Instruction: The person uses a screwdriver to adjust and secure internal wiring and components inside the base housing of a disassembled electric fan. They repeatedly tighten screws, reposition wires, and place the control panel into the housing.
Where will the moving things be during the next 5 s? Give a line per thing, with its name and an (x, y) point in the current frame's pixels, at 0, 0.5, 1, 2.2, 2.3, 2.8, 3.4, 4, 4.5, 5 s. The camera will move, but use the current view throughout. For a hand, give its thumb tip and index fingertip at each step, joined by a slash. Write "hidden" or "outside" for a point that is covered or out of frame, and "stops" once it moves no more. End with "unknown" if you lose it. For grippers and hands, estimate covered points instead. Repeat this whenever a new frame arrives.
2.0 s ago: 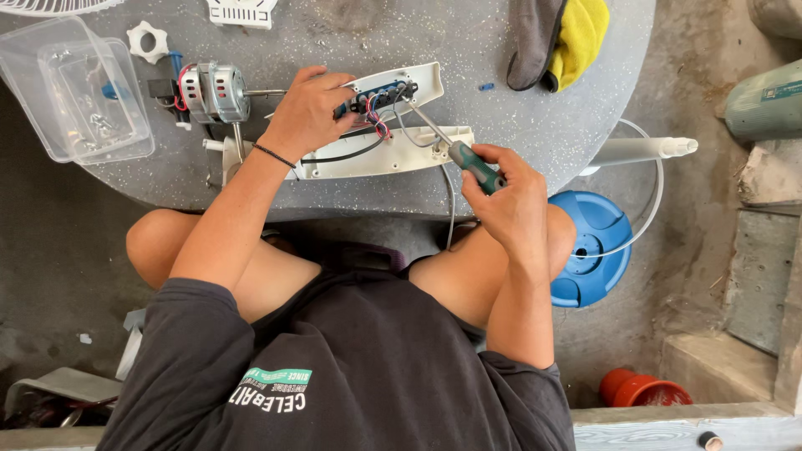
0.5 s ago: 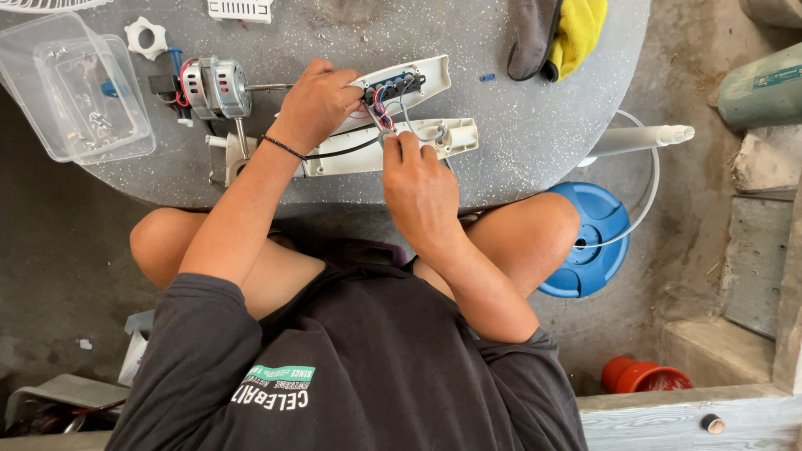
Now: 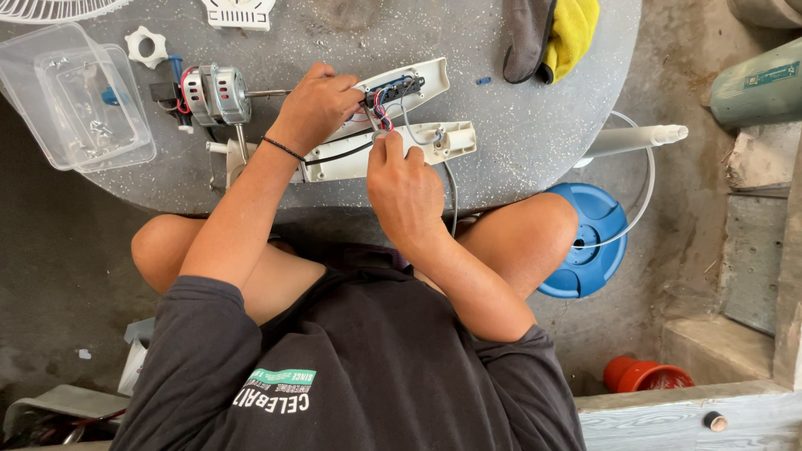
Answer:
white and blue fan control panel housing: (372, 98) (370, 97) (372, 96) (371, 94) (369, 94) (372, 95) (370, 92) (362, 83) stops
left hand: (362, 109)/(356, 103) (363, 108)/(353, 104) (364, 105)/(351, 105) (358, 102)/(357, 96) (357, 101)/(354, 98) (361, 103)/(354, 100) (358, 100)/(354, 97) (348, 92)/(345, 95) stops
right hand: (387, 161)/(387, 136) (375, 161)/(385, 141) (372, 156)/(390, 141) (370, 156)/(403, 140) (383, 173)/(397, 141) (391, 172)/(395, 133) (378, 163)/(388, 140) (391, 162)/(415, 136) (386, 164)/(417, 138) (376, 153)/(413, 168)

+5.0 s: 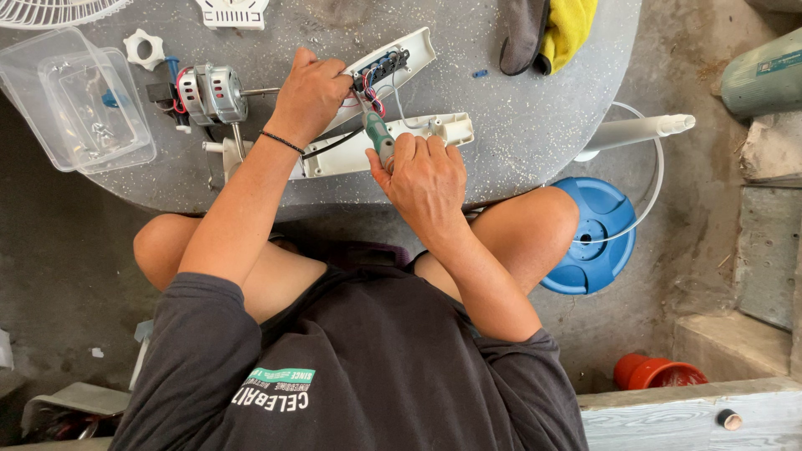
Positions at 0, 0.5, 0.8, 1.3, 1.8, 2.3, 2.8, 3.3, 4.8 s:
green-handled screwdriver: (376, 128) (383, 136) (492, 107) (488, 92) (479, 56) (483, 77) (483, 77) (483, 77) (527, 34)
left hand: (347, 89)/(340, 95) (347, 96)/(344, 90) (342, 98)/(336, 95) (358, 64)/(355, 44) (344, 89)/(344, 37) (362, 94)/(360, 67) (366, 100)/(364, 75) (357, 94)/(353, 47) (350, 37)/(354, 36)
right hand: (368, 149)/(405, 163) (381, 150)/(420, 174) (507, 126)/(530, 136) (490, 118)/(512, 110) (461, 71)/(471, 46) (428, 69)/(432, 33) (424, 69)/(431, 49) (427, 72)/(433, 41) (533, 55)/(548, 49)

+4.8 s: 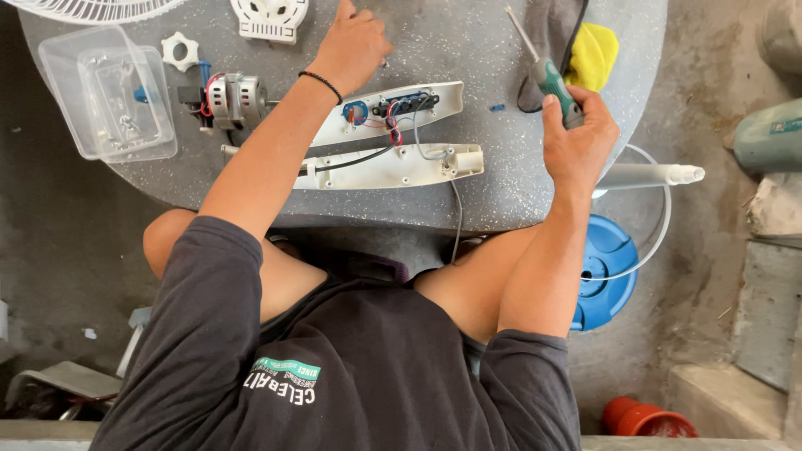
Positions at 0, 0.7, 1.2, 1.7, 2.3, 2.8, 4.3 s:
green-handled screwdriver: (549, 78) (509, 91) (505, 93) (483, 96) (476, 98) (479, 94) (484, 142)
small metal screw: (385, 64) (390, 75) (400, 59) (414, 39) (400, 35) (404, 48) (454, 104)
left hand: (378, 60)/(382, 60) (381, 73)/(383, 73) (379, 87)/(382, 87) (408, 41)/(409, 29) (388, 30)/(398, 31) (393, 46)/(400, 38) (428, 110)/(420, 96)
right hand: (552, 98)/(567, 94) (517, 111)/(531, 97) (513, 111)/(525, 98) (494, 117)/(508, 98) (489, 121)/(506, 99) (495, 117)/(508, 100) (488, 167)/(498, 154)

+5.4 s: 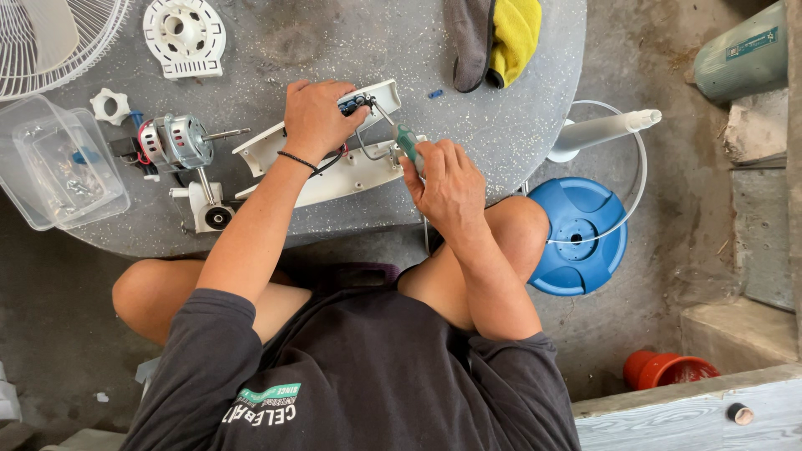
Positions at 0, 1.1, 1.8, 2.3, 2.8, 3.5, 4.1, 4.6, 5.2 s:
right hand: (405, 155)/(420, 143) (398, 159)/(413, 141) (409, 170)/(411, 148) (409, 166)/(418, 142) (400, 168)/(411, 142) (395, 152)/(428, 151) (392, 157)/(414, 146) (406, 157)/(400, 135) (410, 156)/(408, 129)

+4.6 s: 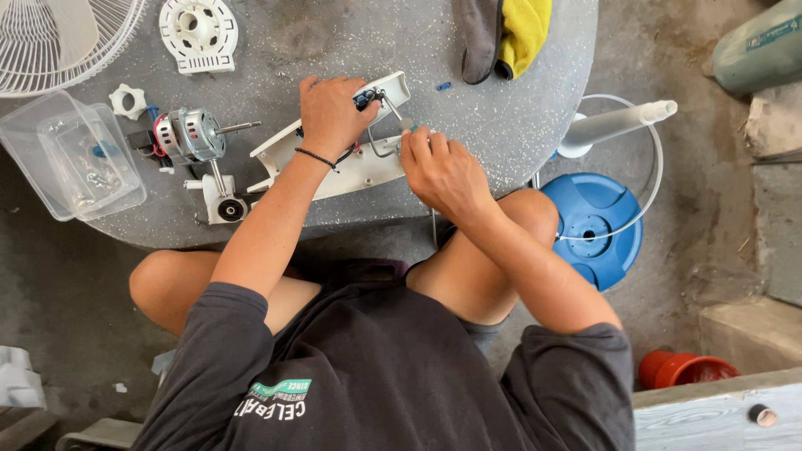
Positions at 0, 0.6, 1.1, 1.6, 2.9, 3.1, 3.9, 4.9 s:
green-handled screwdriver: (409, 128) (412, 129) (409, 130) (410, 128) (413, 137) (413, 138) (457, 127) (423, 69)
white and blue fan control panel housing: (333, 120) (334, 117) (332, 117) (333, 116) (334, 117) (332, 117) (313, 133) (304, 112)
left hand: (378, 102)/(366, 90) (377, 100)/(366, 88) (376, 99)/(365, 87) (376, 98)/(365, 87) (378, 101)/(365, 84) (377, 103)/(364, 85) (338, 97)/(316, 68) (284, 129)/(281, 117)
right hand: (418, 152)/(412, 129) (421, 151)/(420, 123) (407, 147)/(417, 123) (411, 152)/(413, 124) (421, 167)/(405, 149) (418, 166)/(405, 152) (455, 163)/(447, 150) (381, 105)/(373, 63)

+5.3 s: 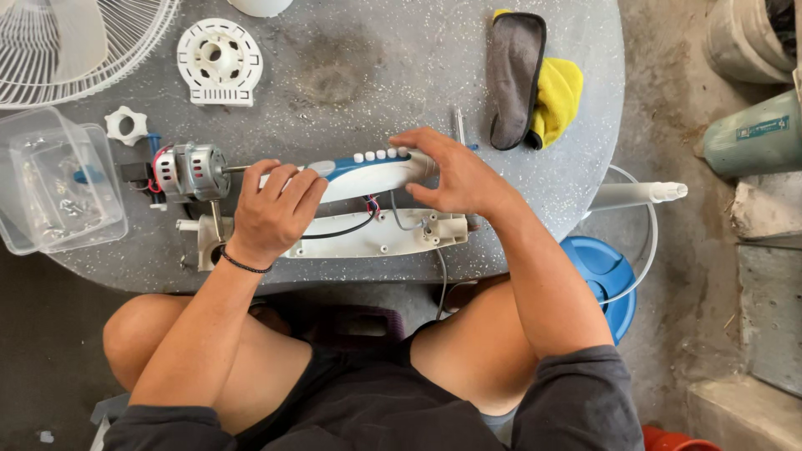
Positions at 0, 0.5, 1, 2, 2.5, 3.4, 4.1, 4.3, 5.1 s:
left hand: (313, 184)/(319, 178) (299, 174)/(308, 137) (309, 182)/(308, 152) (302, 177)/(304, 163) (301, 183)/(304, 164) (306, 181)/(305, 163) stops
right hand: (412, 189)/(393, 143) (391, 206)/(382, 165) (393, 201)/(392, 148) (389, 208)/(360, 166) (399, 200)/(401, 153) (409, 204)/(395, 158) (407, 200)/(403, 153) (405, 201)/(400, 149) (391, 208)/(384, 151)

